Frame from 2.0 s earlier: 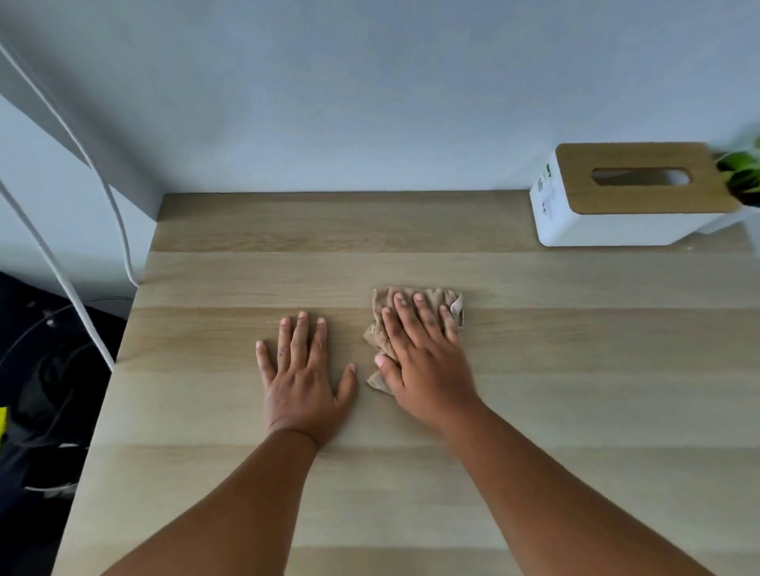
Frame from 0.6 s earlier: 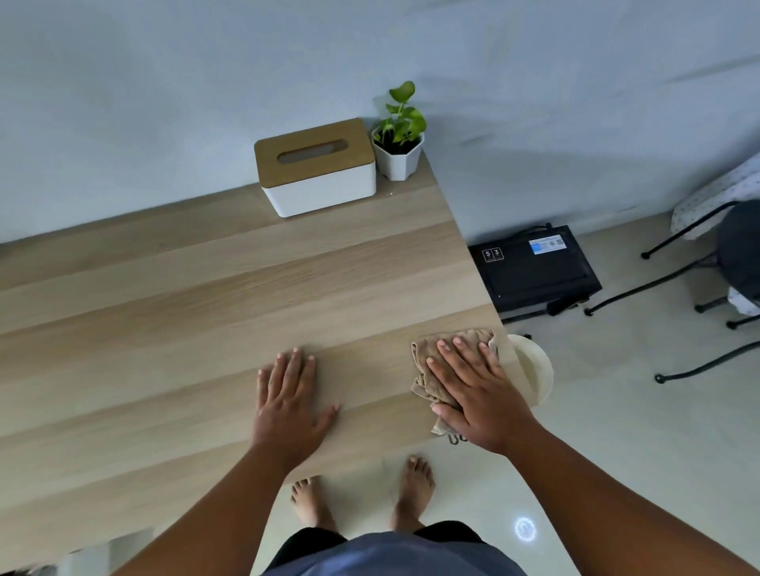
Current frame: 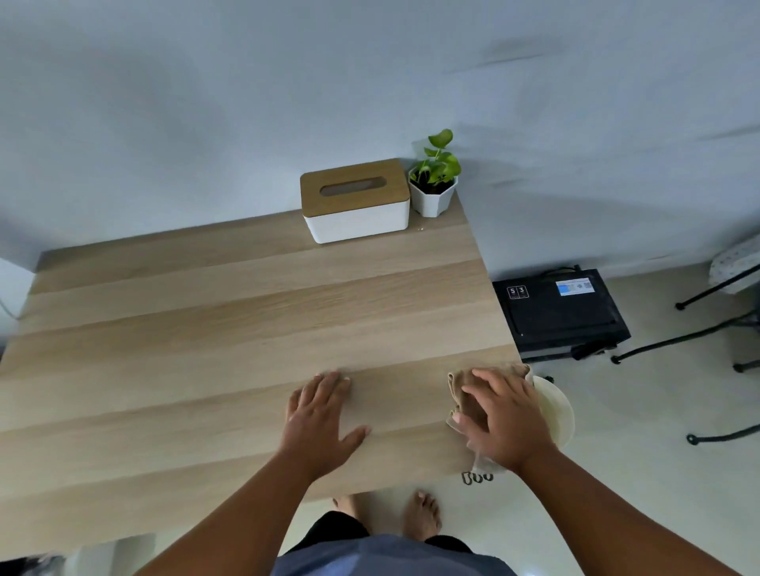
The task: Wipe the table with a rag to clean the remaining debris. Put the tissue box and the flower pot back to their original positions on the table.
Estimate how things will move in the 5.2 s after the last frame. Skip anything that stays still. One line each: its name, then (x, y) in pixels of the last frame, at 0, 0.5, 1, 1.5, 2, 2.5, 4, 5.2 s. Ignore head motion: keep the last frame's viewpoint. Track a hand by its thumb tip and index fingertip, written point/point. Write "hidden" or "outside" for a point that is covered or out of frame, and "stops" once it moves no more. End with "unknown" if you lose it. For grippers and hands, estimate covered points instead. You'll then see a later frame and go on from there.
beige rag: (490, 416) (482, 399) stops
white tissue box with wooden lid: (355, 201) (355, 201) (355, 201) (355, 201) (356, 197) (350, 194) (217, 224) (197, 223)
left hand: (367, 425)/(345, 380) (312, 336)/(300, 321) (300, 257)/(281, 250) (318, 219)/(294, 212) (330, 211)/(305, 198) (325, 213)/(299, 196) (182, 248)/(153, 224) (162, 242)/(140, 224)
right hand: (459, 417)/(466, 392) (410, 326)/(427, 309) (385, 258)/(409, 241) (393, 218)/(416, 205) (382, 202)/(401, 187) (377, 197)/(393, 175) (238, 233)/(265, 216) (216, 231)/(241, 215)

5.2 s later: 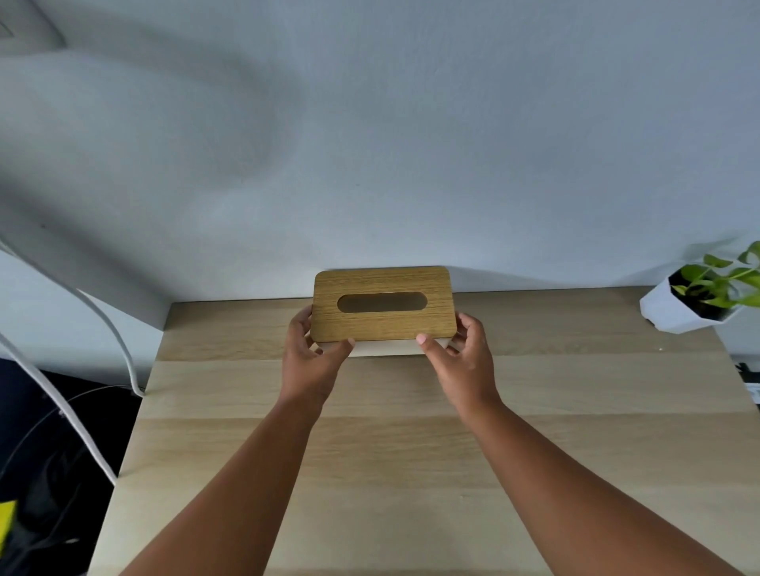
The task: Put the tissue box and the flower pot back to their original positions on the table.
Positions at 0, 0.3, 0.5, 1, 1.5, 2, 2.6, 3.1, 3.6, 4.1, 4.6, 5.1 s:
beige rag: outside outside outside outside outside outside outside (681, 402) (565, 386) (579, 327) (595, 369) (499, 358)
left hand: (352, 341)/(318, 308) (352, 339)/(319, 306) (352, 338)/(320, 306) (364, 365)/(317, 320) (462, 469)/(429, 415) (522, 497)/(477, 442) (516, 491)/(473, 442) (511, 489)/(470, 440) stops
right hand: (422, 335)/(450, 313) (422, 334)/(450, 313) (423, 334)/(450, 312) (465, 371)/(497, 337) (616, 516)/(644, 476) outside outside/(745, 530) (656, 387)/(669, 360) (539, 386)/(534, 353) (554, 323)/(569, 299) (581, 370)/(582, 338) (480, 365)/(476, 335)

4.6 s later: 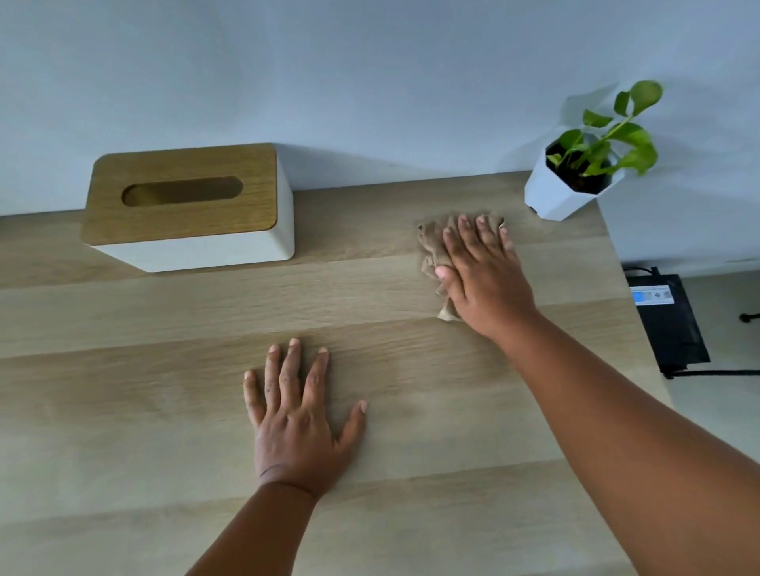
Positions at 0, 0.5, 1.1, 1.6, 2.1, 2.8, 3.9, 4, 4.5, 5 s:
beige rag: (463, 265) (355, 261) (447, 249) (467, 349) (529, 482) (668, 565) (638, 519) stops
white flower pot with green plant: (570, 181) (570, 181) (570, 181) (570, 181) (570, 181) (570, 181) (570, 181) (570, 181) (573, 184) (548, 203)
right hand: (445, 266)/(454, 232) (330, 269)/(333, 237) (424, 247)/(433, 217) (442, 356)/(450, 313) (504, 488)/(506, 432) (634, 565)/(636, 499) (552, 214)/(632, 185) (553, 201)/(633, 178) (550, 195)/(606, 176) (527, 221)/(588, 193)

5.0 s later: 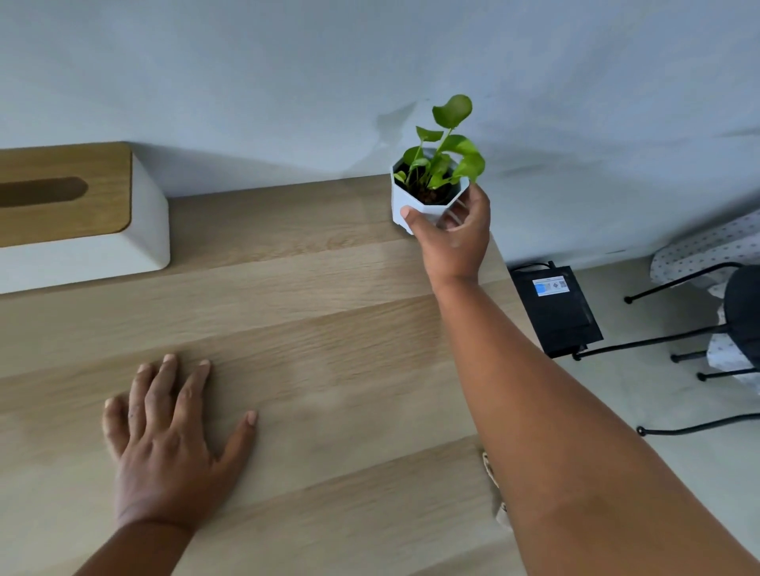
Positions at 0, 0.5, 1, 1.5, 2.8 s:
white flower pot with green plant: (427, 197) (367, 206) (279, 208) (213, 196) (211, 198)
left hand: (248, 418)/(200, 369) (249, 417)/(202, 370) (177, 445)/(140, 392) (110, 472)/(65, 412) (110, 471)/(63, 411)
right hand: (406, 212)/(457, 185) (342, 228)/(396, 197) (244, 234)/(305, 197) (176, 224)/(240, 184) (171, 231)/(238, 192)

